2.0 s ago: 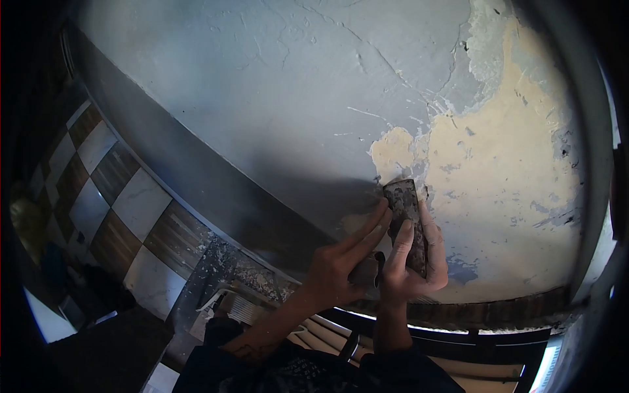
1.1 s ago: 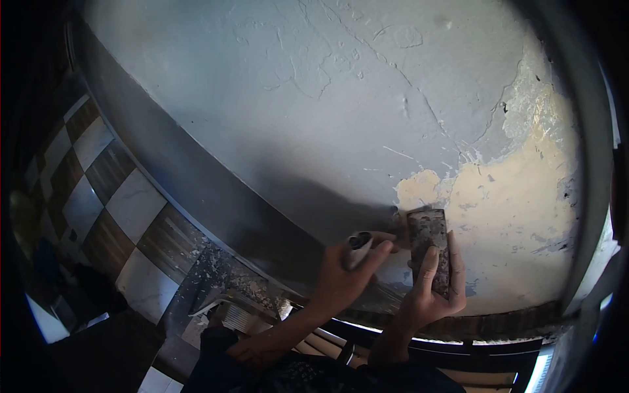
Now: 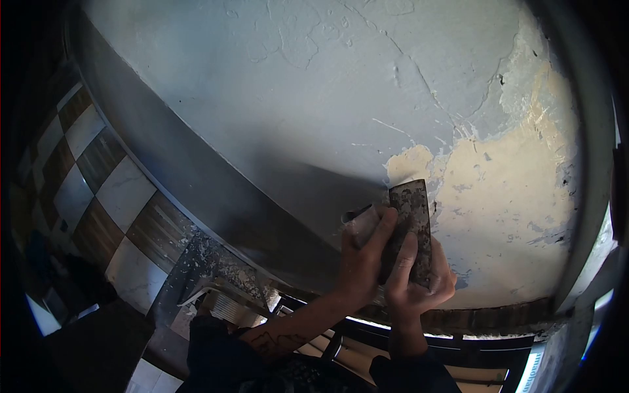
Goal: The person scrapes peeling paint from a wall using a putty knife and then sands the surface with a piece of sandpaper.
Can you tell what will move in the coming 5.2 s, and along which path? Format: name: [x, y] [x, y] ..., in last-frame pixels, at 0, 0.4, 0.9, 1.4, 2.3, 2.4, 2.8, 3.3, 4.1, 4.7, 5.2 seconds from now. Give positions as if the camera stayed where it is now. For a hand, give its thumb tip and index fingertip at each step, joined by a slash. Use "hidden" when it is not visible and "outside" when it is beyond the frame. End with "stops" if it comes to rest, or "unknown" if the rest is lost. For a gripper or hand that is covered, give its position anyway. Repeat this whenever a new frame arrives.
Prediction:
paint-stained metal scraper blade: [411, 228] [409, 229] [390, 202] [408, 228] [406, 228] [406, 226] [403, 198] [410, 228] [406, 226] [388, 216] [347, 182]
rolled piece of sandpaper: [362, 224] [361, 227] [335, 201] [357, 223] [356, 223] [357, 221] [346, 199] [361, 225] [353, 220] [331, 215] [286, 192]
left hand: [393, 217]/[392, 215] [398, 220]/[396, 220] [375, 192]/[377, 196] [390, 210]/[391, 216] [391, 211]/[391, 215] [391, 209]/[390, 213] [381, 189]/[380, 186] [398, 216]/[394, 220] [385, 206]/[387, 214] [368, 200]/[367, 205] [335, 182]/[328, 174]
right hand: [402, 236]/[419, 228] [413, 235]/[413, 234] [388, 212]/[400, 207] [401, 234]/[416, 229] [400, 234]/[414, 228] [401, 232]/[416, 227] [397, 209]/[410, 203] [410, 234]/[414, 230] [404, 230]/[406, 229] [385, 222]/[388, 220] [348, 199]/[356, 190]

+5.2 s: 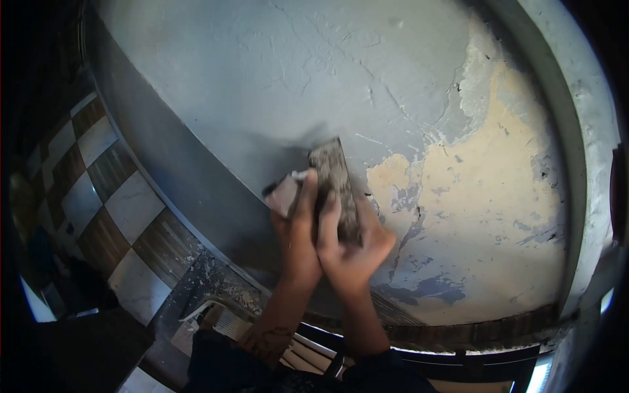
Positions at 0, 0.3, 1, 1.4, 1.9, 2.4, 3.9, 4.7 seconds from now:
paint-stained metal scraper blade: [335, 187] [388, 238] [378, 199] [407, 239] [419, 248] [405, 214] [276, 311] [428, 268]
rolled piece of sandpaper: [284, 195] [339, 240] [209, 261] [173, 275] [180, 277] [187, 279] [177, 273] [175, 260]
left hand: [324, 186]/[320, 182] [360, 228]/[355, 227] [246, 246]/[252, 248] [203, 264]/[207, 264] [210, 273]/[209, 267] [214, 274]/[213, 268] [205, 262]/[208, 262] [205, 248]/[206, 245]
right hand: [335, 200]/[343, 194] [387, 248]/[386, 240] [375, 209]/[395, 176] [398, 230]/[419, 208] [410, 242]/[426, 219] [396, 213]/[417, 187] [269, 313]/[268, 295] [424, 267]/[430, 260]

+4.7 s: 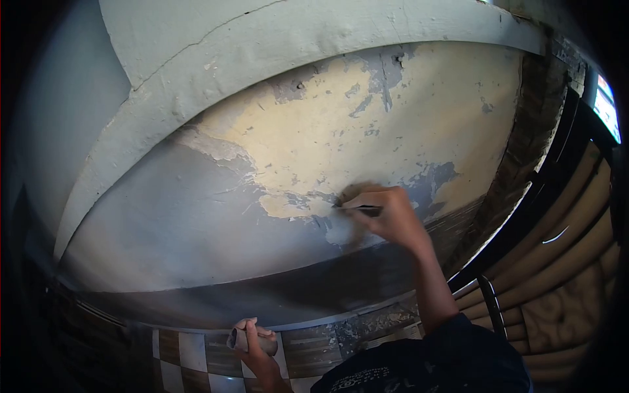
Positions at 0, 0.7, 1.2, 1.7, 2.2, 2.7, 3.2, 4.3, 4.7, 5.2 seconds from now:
paint-stained metal scraper blade: [360, 208] [386, 196] [354, 207] [416, 172] [417, 178] [350, 237] [344, 245] [348, 218] [340, 226] [253, 247]
rolled piece of sandpaper: [244, 340] [246, 346] [256, 349] [246, 369] [248, 373] [261, 371] [260, 375] [288, 362] [311, 350] [303, 355]
left hand: [249, 324]/[252, 323] [251, 329]/[253, 328] [260, 334]/[263, 333] [247, 351]/[249, 350] [246, 354]/[247, 352] [262, 354]/[264, 352] [263, 358]/[266, 356] [296, 345]/[300, 342] [322, 335]/[326, 331] [314, 341]/[318, 338]
right hand: [357, 211]/[352, 204] [370, 202]/[366, 192] [356, 220]/[350, 214] [389, 183]/[388, 173] [394, 189]/[392, 180] [345, 241]/[343, 234] [339, 246]/[335, 240] [341, 215]/[341, 206] [338, 221]/[332, 211] [257, 241]/[243, 238]

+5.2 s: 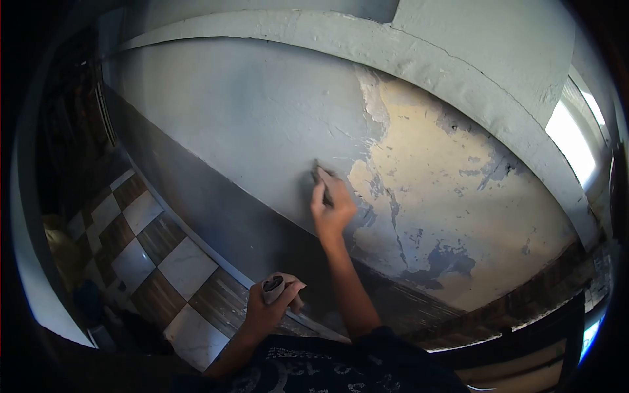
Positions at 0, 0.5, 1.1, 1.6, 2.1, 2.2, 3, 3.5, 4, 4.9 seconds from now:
paint-stained metal scraper blade: [322, 184] [375, 228] [313, 158] [394, 228] [317, 159] [332, 176] [384, 238] [387, 234] [392, 237] [397, 242]
rolled piece of sandpaper: [276, 289] [278, 275] [229, 279] [289, 272] [252, 279] [245, 286] [268, 282] [298, 283] [267, 286] [298, 281]
left hand: [297, 285]/[300, 287] [298, 269]/[301, 271] [245, 269]/[251, 268] [306, 265]/[310, 269] [269, 272]/[275, 273] [263, 276]/[269, 277] [288, 275]/[290, 276] [318, 279]/[320, 281] [285, 277]/[284, 279] [312, 277]/[311, 278]
right hand: [327, 184]/[324, 172] [379, 224]/[383, 214] [317, 153]/[319, 142] [396, 224]/[397, 215] [326, 159]/[327, 150] [335, 171]/[338, 163] [386, 233]/[388, 229] [388, 229]/[390, 225] [388, 234]/[392, 229] [393, 241]/[398, 234]

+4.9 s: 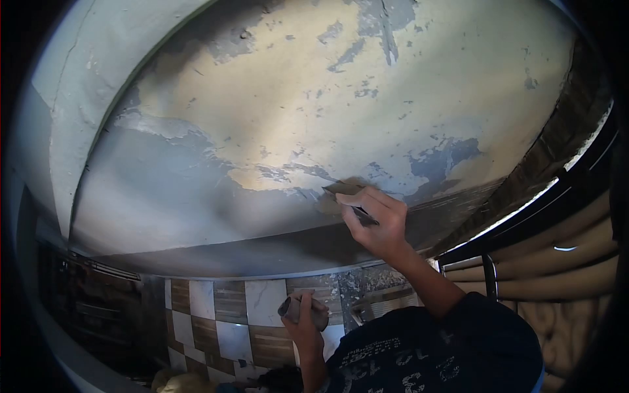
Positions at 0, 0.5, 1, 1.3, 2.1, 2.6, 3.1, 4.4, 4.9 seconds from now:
paint-stained metal scraper blade: [352, 204] [318, 207] [290, 206] [258, 208] [272, 201] [292, 255] [348, 288] [250, 155] [237, 162]
rolled piece of sandpaper: [297, 309] [278, 318] [263, 322] [261, 313] [265, 312] [274, 312] [310, 291] [247, 293] [243, 224]
left hand: [306, 296]/[308, 295] [288, 303]/[289, 302] [269, 306]/[270, 305] [265, 299]/[267, 298] [272, 296]/[273, 291] [283, 296]/[283, 291] [320, 290]/[314, 283] [254, 272]/[224, 257] [248, 198]/[211, 167]
right hand: [349, 204]/[345, 197] [315, 204]/[309, 199] [284, 200]/[280, 195] [259, 205]/[253, 198] [265, 196]/[261, 191] [288, 256]/[286, 250] [337, 294]/[340, 291] [247, 168]/[254, 166] [243, 167]/[254, 167]

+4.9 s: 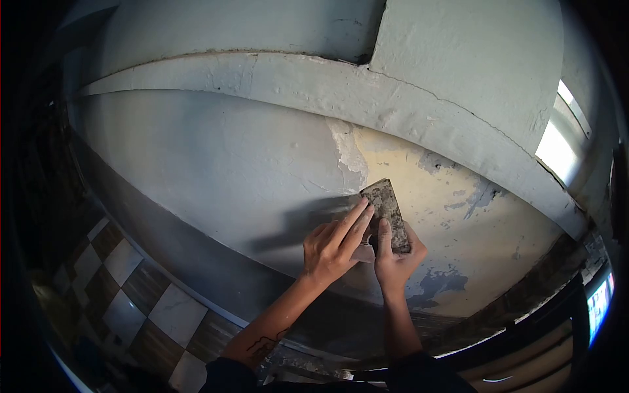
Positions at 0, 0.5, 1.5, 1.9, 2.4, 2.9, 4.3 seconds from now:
paint-stained metal scraper blade: [385, 216] [381, 217] [386, 215] [378, 200] [383, 214] [378, 209] [379, 184]
rolled piece of sandpaper: [362, 252] [357, 246] [360, 252] [353, 234] [359, 248] [351, 244] [351, 219]
left hand: [379, 239]/[370, 207] [375, 240]/[366, 205] [365, 234]/[374, 206] [351, 221]/[365, 190] [354, 234]/[370, 202] [348, 229]/[364, 197] [348, 210]/[364, 175]
right hand: [384, 221]/[383, 225] [380, 220]/[378, 221] [385, 220]/[383, 219] [380, 204]/[378, 203] [382, 217]/[381, 217] [379, 211]/[375, 211] [381, 189]/[379, 189]

